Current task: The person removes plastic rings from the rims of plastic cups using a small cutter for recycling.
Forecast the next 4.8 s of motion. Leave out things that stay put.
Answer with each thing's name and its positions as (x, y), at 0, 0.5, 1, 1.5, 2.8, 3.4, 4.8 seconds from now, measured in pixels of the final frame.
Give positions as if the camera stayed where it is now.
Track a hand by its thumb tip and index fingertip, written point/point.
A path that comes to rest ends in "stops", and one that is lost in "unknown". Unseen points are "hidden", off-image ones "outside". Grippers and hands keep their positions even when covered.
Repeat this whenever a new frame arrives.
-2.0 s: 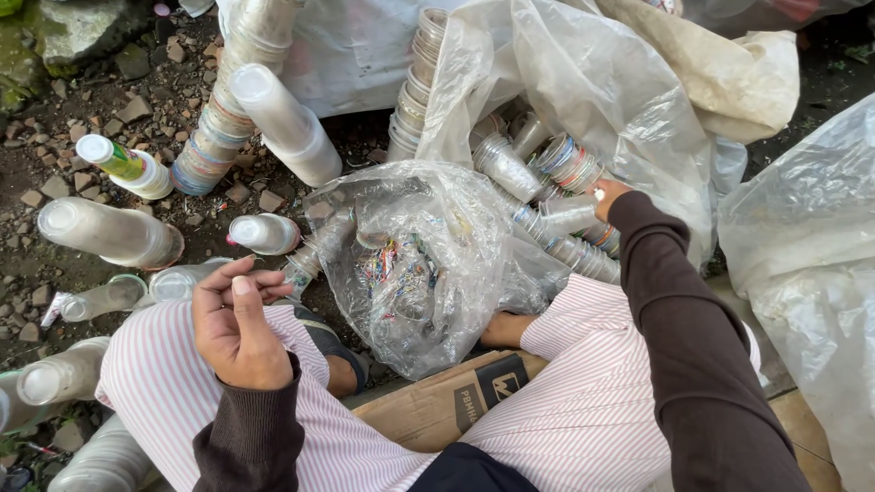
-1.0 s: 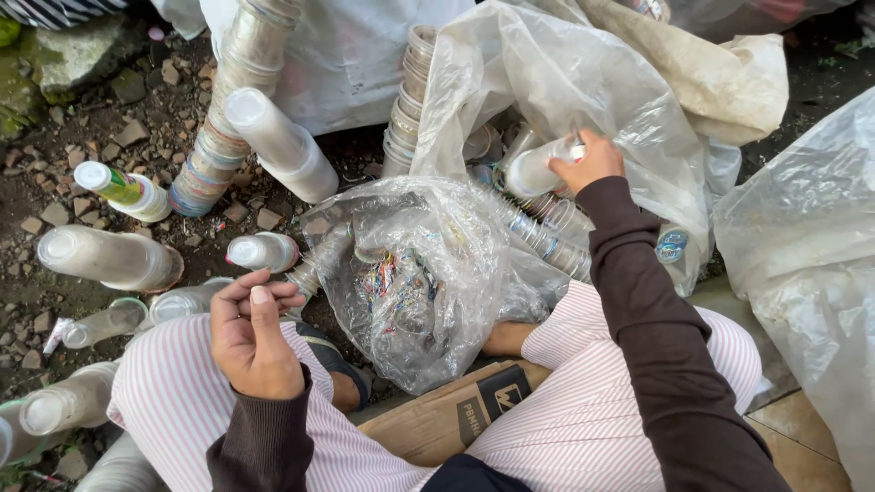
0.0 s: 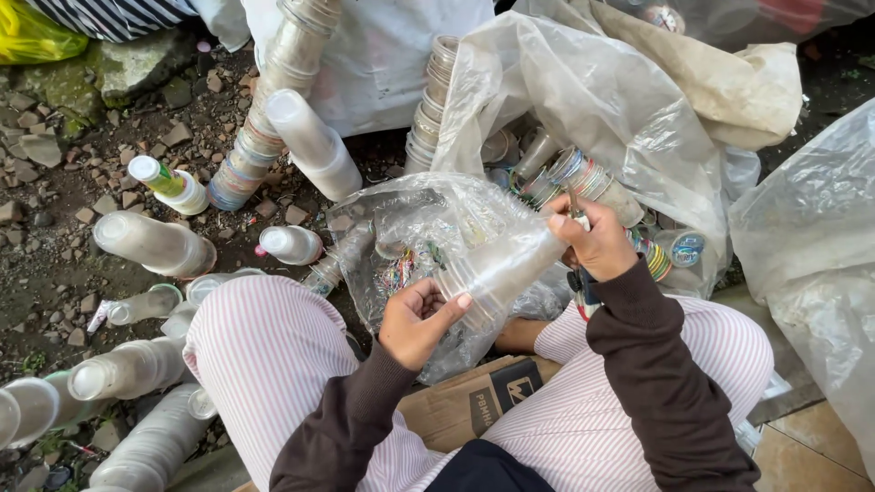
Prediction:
red, white and blue utility cutter: (582, 267) (593, 272) (606, 199) (575, 272) (604, 221) (552, 278) (494, 319)
short stack of clear plastic cups: (500, 268) (513, 262) (482, 269) (479, 255) (548, 208) hidden (522, 228)
clear plastic cup with blue rim: hidden hidden hidden hidden (567, 228) (495, 236) (454, 298)
left hand: (471, 301)/(462, 299) (474, 294)/(465, 299) (455, 287)/(446, 289) (437, 278)/(433, 280) (419, 271)/(412, 259) (474, 295)/(442, 254) (452, 341)/(413, 292)
right hand: (556, 217)/(549, 217) (572, 235)/(554, 217) (581, 190)/(610, 186) (532, 236)/(539, 220) (573, 220)/(587, 207) (527, 216)/(537, 203) (471, 284)/(476, 287)

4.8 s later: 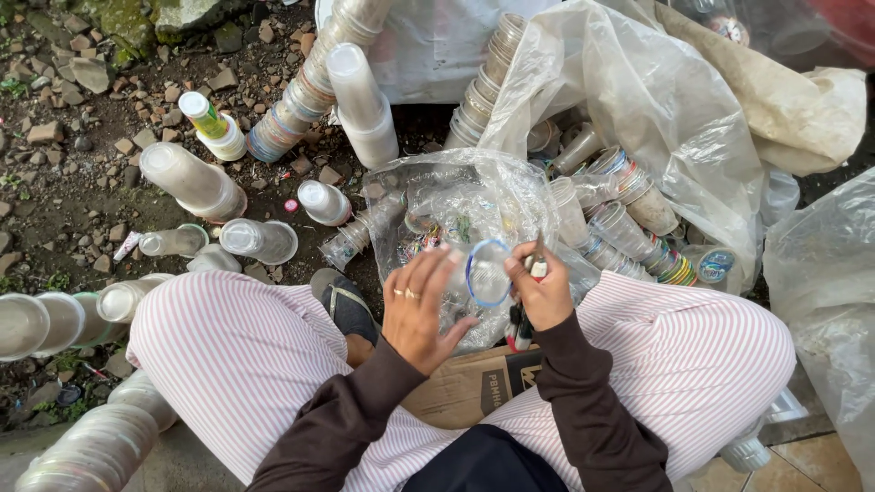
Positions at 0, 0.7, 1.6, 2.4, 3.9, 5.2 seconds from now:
red, white and blue utility cutter: (528, 298) (496, 295) (500, 339) (502, 338) (511, 298) (502, 305)
clear plastic cup with blue rim: (489, 272) (461, 311) (434, 281) (451, 248) (430, 263) (429, 251)
left hand: (488, 312)/(458, 257) (482, 351)/(467, 268) (463, 289)/(423, 249) (439, 276)/(424, 227) (456, 280)/(438, 278) (456, 266)/(439, 264)
right hand: (508, 260)/(513, 263) (467, 280)/(476, 293) (490, 308)/(467, 277) (491, 301)/(478, 285) (471, 283)/(469, 254) (482, 280)/(473, 256)

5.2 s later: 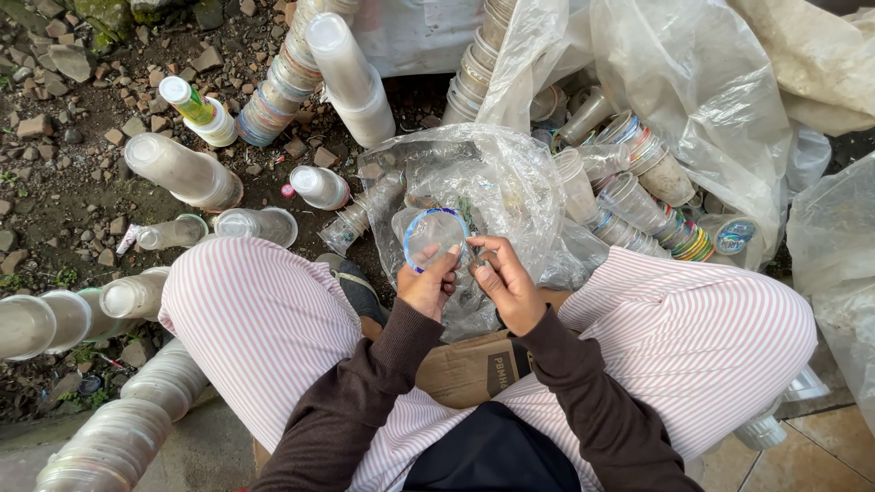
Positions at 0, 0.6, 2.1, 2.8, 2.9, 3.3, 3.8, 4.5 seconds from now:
red, white and blue utility cutter: (503, 290) (499, 291) (498, 267) (501, 278) (510, 283) (525, 279) (503, 295) (508, 281)
clear plastic cup with blue rim: (428, 236) (423, 233) (446, 258) (431, 234) (430, 234) (446, 236) (449, 217) (437, 227)
left hand: (456, 251)/(440, 249) (452, 246)/(429, 245) (468, 284)/(456, 274) (455, 263)/(457, 274) (452, 266)/(456, 275) (455, 267)/(445, 282) (460, 256)/(439, 251) (447, 258)/(454, 262)
right hand: (482, 265)/(472, 240) (481, 267)/(466, 243) (477, 254)/(472, 226) (471, 273)/(476, 249) (470, 272)/(475, 246) (485, 263)/(490, 236) (485, 254)/(482, 252) (468, 271)/(478, 231)

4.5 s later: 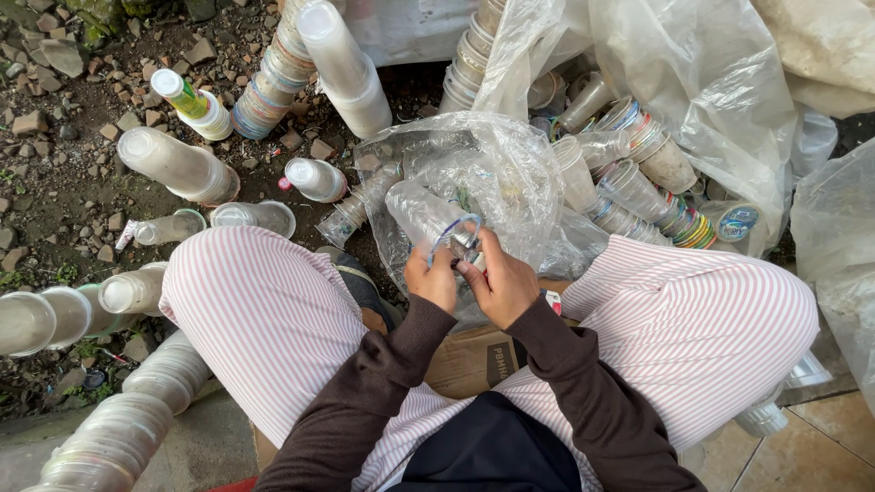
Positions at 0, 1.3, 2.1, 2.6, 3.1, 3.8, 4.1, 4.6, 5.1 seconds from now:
red, white and blue utility cutter: (503, 273) (532, 268) (520, 265) (495, 272) (492, 270) (507, 269) (505, 266) (493, 266) (493, 269)
clear plastic cup with blue rim: (431, 220) (427, 225) (429, 231) (425, 227) (421, 221) (429, 228) (432, 229) (431, 197) (417, 194)
left hand: (442, 251)/(449, 255) (445, 257)/(408, 243) (450, 262)/(452, 262) (452, 253)/(444, 251) (453, 240)/(452, 246) (459, 256)/(455, 260) (456, 257)/(451, 261) (447, 240)/(445, 247) (440, 230)/(436, 242)
right hand: (462, 264)/(471, 224) (478, 249)/(475, 219) (477, 257)/(468, 233) (471, 264)/(471, 234) (468, 261)/(473, 210) (465, 260)/(472, 227) (469, 254)/(478, 229) (466, 255)/(470, 230) (458, 253)/(472, 208)

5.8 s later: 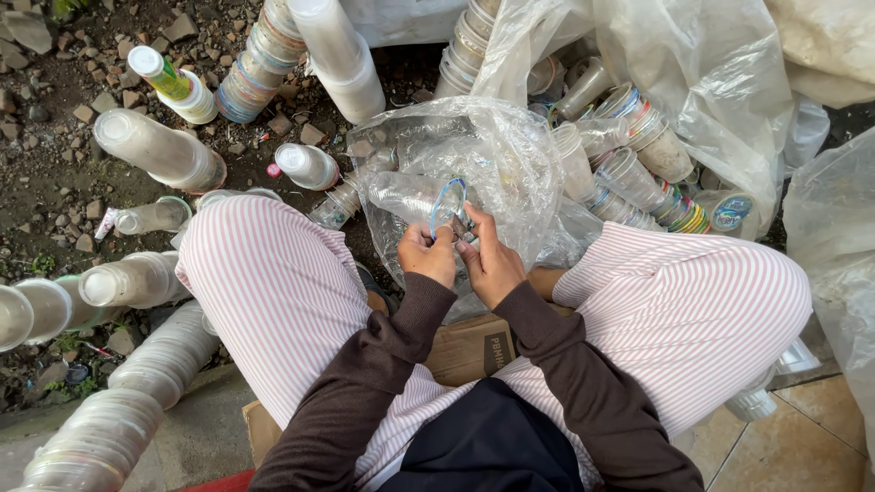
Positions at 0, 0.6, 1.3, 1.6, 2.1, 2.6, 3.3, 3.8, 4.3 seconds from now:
red, white and blue utility cutter: (487, 257) (494, 254) (498, 260) (518, 266) (502, 257) (520, 262) (533, 249) (546, 241) (536, 236)
clear plastic cup with blue rim: (416, 200) (427, 189) (429, 189) (436, 177) (439, 198) (433, 196) (434, 196) (438, 197) (436, 207)
left hand: (443, 231)/(444, 238) (448, 224)/(446, 230) (447, 225)/(444, 234) (446, 220)/(439, 228) (456, 220)/(441, 223) (453, 227)/(438, 214) (455, 233)/(444, 216) (451, 228)/(438, 214) (449, 241)/(439, 230)
right hand: (459, 242)/(465, 204) (479, 225)/(471, 214) (463, 240)/(464, 219) (471, 239)/(471, 217) (475, 234)/(474, 212) (470, 239)/(475, 218) (475, 223)/(480, 203) (478, 220)/(482, 196) (499, 200)/(510, 180)

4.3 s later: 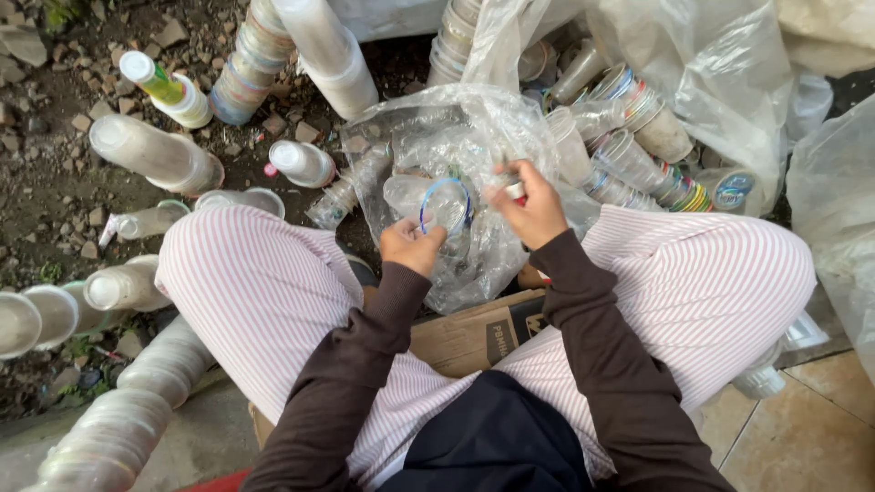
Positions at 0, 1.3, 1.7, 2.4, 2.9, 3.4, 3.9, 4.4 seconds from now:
red, white and blue utility cutter: (526, 225) (481, 245) (485, 242) (490, 234) (489, 220) (496, 218) (510, 243) (507, 272)
clear plastic cup with blue rim: (427, 202) (412, 206) (417, 209) (436, 214) (446, 207) (449, 220) (457, 207) (442, 210)
left hand: (441, 235)/(432, 225) (437, 223)/(439, 232) (439, 231)/(442, 237) (448, 239)/(447, 244) (436, 219)/(406, 175) (422, 221)/(444, 185) (458, 242)/(468, 206) (460, 232)/(463, 213)
right hand: (487, 192)/(497, 171) (456, 233)/(455, 210) (458, 228)/(455, 206) (454, 216)/(473, 199) (468, 216)/(478, 202) (469, 207)/(472, 208) (488, 203)/(493, 210) (489, 222)/(483, 214)

